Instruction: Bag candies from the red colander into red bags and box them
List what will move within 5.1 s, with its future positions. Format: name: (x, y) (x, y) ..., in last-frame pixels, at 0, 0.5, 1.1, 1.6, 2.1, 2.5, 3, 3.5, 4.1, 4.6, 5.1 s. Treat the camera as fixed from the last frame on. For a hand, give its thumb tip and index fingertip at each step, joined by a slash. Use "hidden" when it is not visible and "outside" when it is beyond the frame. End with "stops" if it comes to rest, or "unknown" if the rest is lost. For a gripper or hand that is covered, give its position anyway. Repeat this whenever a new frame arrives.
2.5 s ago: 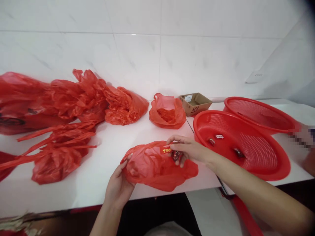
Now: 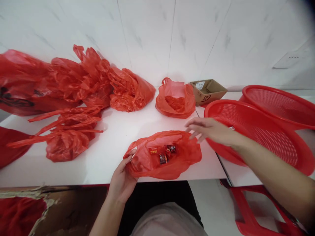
red plastic bag: (164, 155) (166, 157) (171, 152) (166, 153) (167, 155) (168, 154) (167, 149) (164, 148) (158, 150) (154, 165) (144, 158)
red and white wrapped candy: (231, 128) (231, 128) (232, 129) (193, 145) (166, 150) (166, 150) (166, 150) hidden hidden hidden hidden
left hand: (132, 157)/(134, 150) (138, 160)/(141, 157) (168, 161)/(173, 152) (163, 164)/(168, 160) (163, 165)/(166, 159) (148, 159)/(153, 150) (138, 156)/(137, 156) (115, 136)/(114, 131) (94, 100)/(101, 94) (163, 119)/(149, 141) (153, 127)/(157, 131)

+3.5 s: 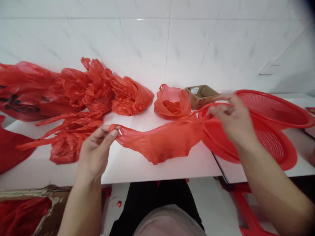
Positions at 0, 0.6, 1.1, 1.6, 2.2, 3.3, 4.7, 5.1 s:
red plastic bag: (161, 143) (156, 138) (152, 154) (144, 149) (152, 150) (150, 128) (154, 131) (152, 131)
left hand: (119, 133)/(118, 129) (108, 101)/(112, 97) (159, 117)/(148, 135) (151, 124)/(155, 128) (139, 129)/(152, 119) (139, 116)/(142, 120) (139, 124)/(140, 130) (136, 125)/(135, 130)
right hand: (205, 113)/(205, 107) (212, 88)/(212, 73) (152, 109)/(142, 101) (149, 134)/(146, 130) (152, 123)/(151, 129) (161, 121)/(159, 121) (171, 124)/(168, 123) (172, 124)/(170, 123)

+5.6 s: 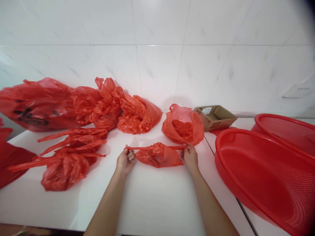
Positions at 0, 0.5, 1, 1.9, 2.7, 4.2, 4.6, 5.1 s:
red plastic bag: (158, 155) (157, 160) (159, 159) (160, 160) (160, 159) hidden (156, 166) (159, 166)
left hand: (130, 144)/(128, 151) (133, 156)/(129, 145) (153, 151)/(156, 147) (153, 147)/(155, 153) (154, 149)/(154, 156) unknown
right hand: (185, 146)/(183, 145) (180, 151)/(177, 147) (167, 152)/(165, 147) (169, 152)/(166, 151) (169, 153)/(166, 153) (183, 147)/(183, 147) (174, 149)/(172, 153) (181, 146)/(180, 146)

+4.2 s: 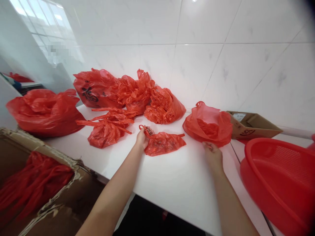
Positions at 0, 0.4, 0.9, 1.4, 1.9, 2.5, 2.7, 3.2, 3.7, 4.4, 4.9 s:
red plastic bag: hidden (172, 152) (176, 153) (178, 152) (191, 160) (110, 149) (97, 146) (103, 143) (106, 142) outside (33, 200)
right hand: (203, 142)/(203, 144) (194, 142)/(190, 146) (202, 139)/(201, 140) (209, 141)/(210, 145) (213, 140)/(212, 143) (192, 146)/(194, 149) (186, 149)/(188, 152) (188, 151)/(191, 151) (159, 147)/(164, 148) (114, 156)/(118, 160) (115, 155)/(119, 157)

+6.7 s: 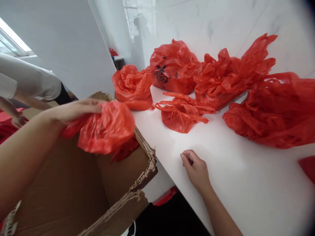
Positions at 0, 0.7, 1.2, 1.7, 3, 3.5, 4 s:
knotted red candy bag: (106, 128) (129, 148) (127, 149) (127, 149) hidden hidden hidden
knotted red candy bag: (179, 119) (179, 119) (179, 119) (179, 118) (131, 154) (131, 153) (131, 150)
left hand: (105, 110)/(111, 110) (133, 144)/(131, 143) (121, 109)/(121, 107) (174, 113)/(177, 111) (133, 146)/(132, 144) unknown

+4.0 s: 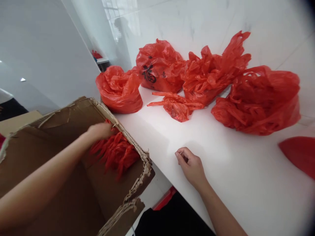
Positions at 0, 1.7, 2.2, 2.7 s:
knotted red candy bag: (177, 109) (130, 169) (129, 168) hidden

